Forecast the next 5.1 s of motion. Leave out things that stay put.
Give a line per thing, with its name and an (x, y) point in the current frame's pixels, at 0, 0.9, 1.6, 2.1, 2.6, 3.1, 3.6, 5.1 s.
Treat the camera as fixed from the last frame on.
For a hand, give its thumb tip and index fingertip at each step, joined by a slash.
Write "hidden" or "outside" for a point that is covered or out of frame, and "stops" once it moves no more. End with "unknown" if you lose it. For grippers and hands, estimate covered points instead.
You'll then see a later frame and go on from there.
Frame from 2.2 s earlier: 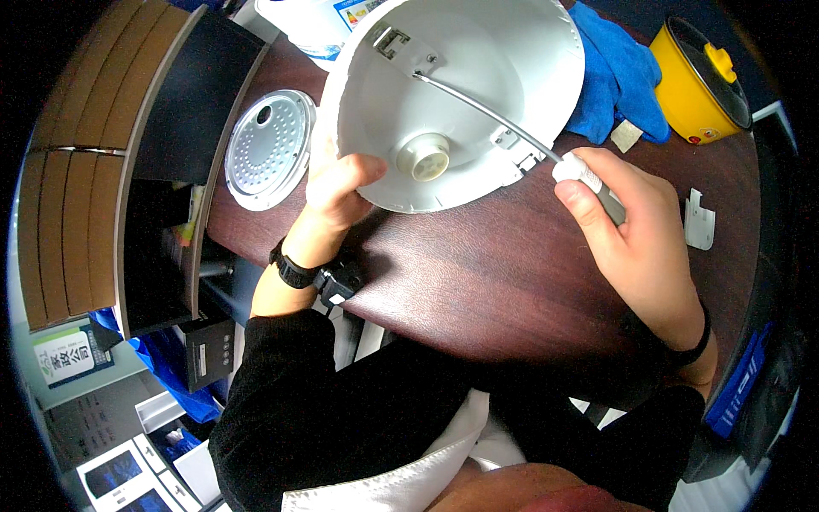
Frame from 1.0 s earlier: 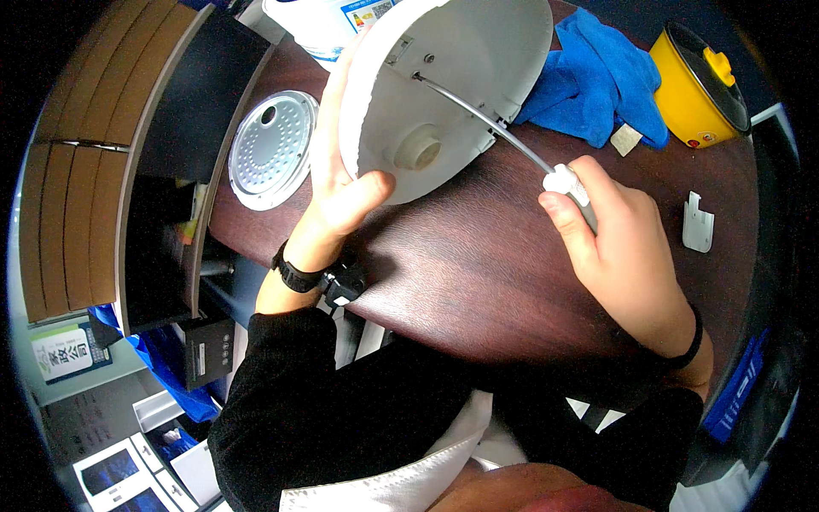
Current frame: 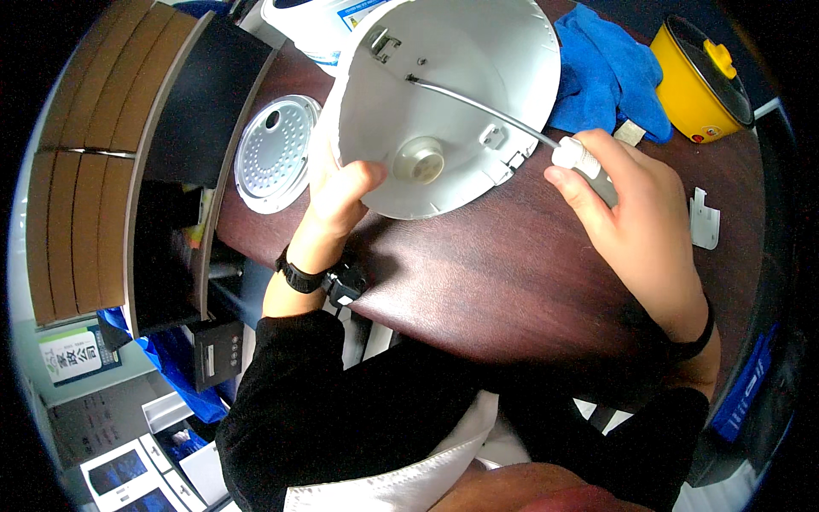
white rice cooker lid: (444, 100) (437, 96) (455, 108) (538, 110) (552, 116) (552, 119) (555, 123) (572, 79)
screwdriver with white and gray handle: (543, 138) (515, 169) (559, 159) (657, 174) (661, 173) (660, 172) (670, 177) (624, 162)
left hand: (377, 165)/(375, 79) (381, 176)/(370, 86) (380, 175)/(381, 71) (478, 109)/(509, 20) (530, 111)/(553, 31) (527, 114)/(550, 29) (523, 137)/(562, 30) (522, 111)/outside
right hand: (560, 172)/(579, 155) (524, 201)/(535, 222) (587, 203)/(612, 168) (663, 217)/(689, 192) (661, 212)/(690, 192) (667, 213)/(690, 191) (679, 216)/(702, 193) (625, 207)/(633, 223)

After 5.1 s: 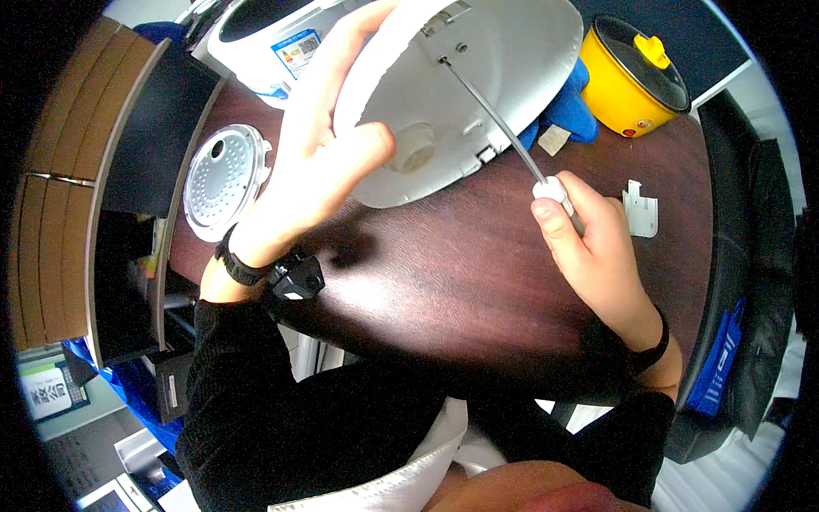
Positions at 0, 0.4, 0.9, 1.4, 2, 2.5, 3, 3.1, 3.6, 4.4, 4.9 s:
white rice cooker lid: (456, 90) (450, 86) (445, 113) (441, 118) (440, 120) (439, 125) (442, 122) (442, 121) (432, 119) stops
screwdriver with white and gray handle: (529, 160) (514, 178) (563, 153) (569, 152) (573, 155) (575, 160) (581, 165) (577, 162) (537, 172) (553, 159) (537, 171)
left hand: (398, 127)/(369, 22) (393, 131)/(370, 18) (347, 111)/(378, 43) (367, 107)/(405, 37) (364, 119)/(403, 47) (373, 126)/(415, 52) (382, 151)/(435, 49) (383, 154)/(440, 49) (375, 152)/(431, 48) (375, 141)/(418, 40) (375, 149)/(421, 42)
right hand: (531, 201)/(546, 216) (529, 197)/(521, 240) (583, 182)/(584, 186) (583, 188)/(603, 173) (587, 193)/(610, 173) (590, 195)/(609, 174) (593, 202)/(617, 177) (588, 198)/(609, 177) (559, 194)/(546, 223) (567, 192)/(578, 192) (559, 197)/(551, 223)

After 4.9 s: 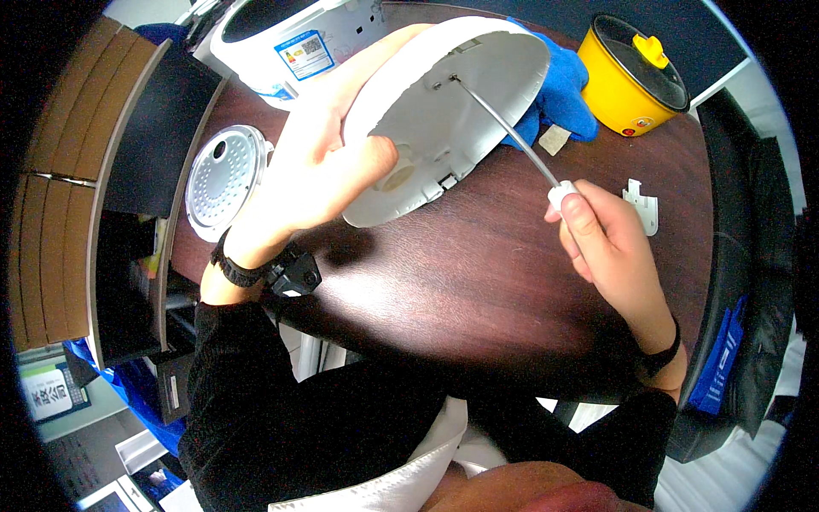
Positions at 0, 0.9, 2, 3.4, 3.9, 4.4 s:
screwdriver with white and gray handle: (544, 170) (549, 170) (530, 172) (556, 177) (515, 184) (516, 193)
left hand: (386, 146)/(432, 41) (379, 150)/(405, 38) (368, 130)/(428, 44) (372, 151)/(432, 52) (392, 154)/(407, 31) (376, 141)/(422, 39)
right hand: (566, 197)/(557, 222) (564, 205)/(576, 221) (537, 203)/(551, 214) (556, 215)/(592, 214) (537, 202)/(527, 246) (546, 199)/(520, 259)

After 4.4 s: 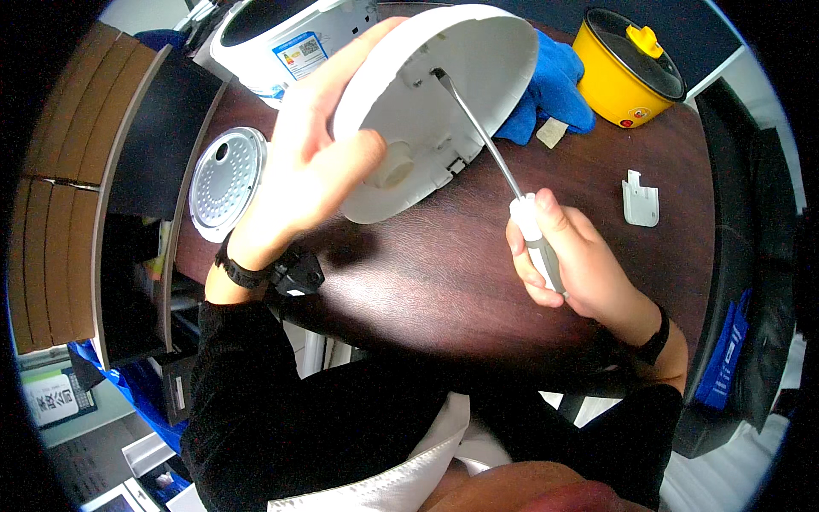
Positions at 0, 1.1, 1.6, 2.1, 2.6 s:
white rice cooker lid: (433, 108) (413, 127) (421, 120) (458, 112) (447, 124)
screwdriver with white and gray handle: (512, 183) (640, 109) (556, 43) (598, 64) (580, 78)
left hand: (369, 135)/(411, 34) (372, 90)/(408, 36) (389, 102)/(427, 49) (398, 122)/(419, 57) (381, 138)/(378, 108)
right hand: (541, 187)/(519, 248) (619, 145)/(638, 146) (527, 85)/(535, 48) (577, 108)/(583, 87) (553, 113)/(554, 97)

